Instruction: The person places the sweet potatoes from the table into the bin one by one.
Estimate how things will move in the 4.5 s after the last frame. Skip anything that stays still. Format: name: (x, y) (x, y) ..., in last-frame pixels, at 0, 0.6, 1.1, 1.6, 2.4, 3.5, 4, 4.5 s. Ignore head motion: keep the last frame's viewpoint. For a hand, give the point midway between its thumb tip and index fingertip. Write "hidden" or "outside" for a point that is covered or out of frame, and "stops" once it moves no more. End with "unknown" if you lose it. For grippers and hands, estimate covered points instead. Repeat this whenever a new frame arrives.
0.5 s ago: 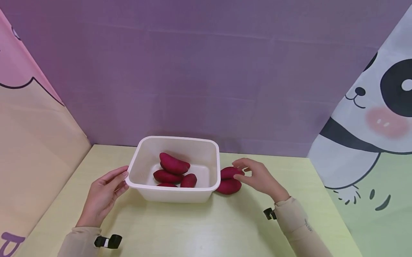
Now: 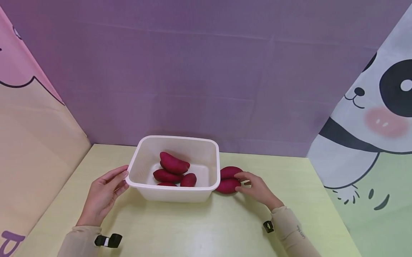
purple-red sweet potato: (227, 186) (228, 188) (228, 188) (235, 179) (228, 152) (158, 154) (157, 167) (148, 181)
right hand: (228, 181) (227, 185) (227, 185) (233, 177) (230, 152) (160, 152) (157, 163) (172, 144)

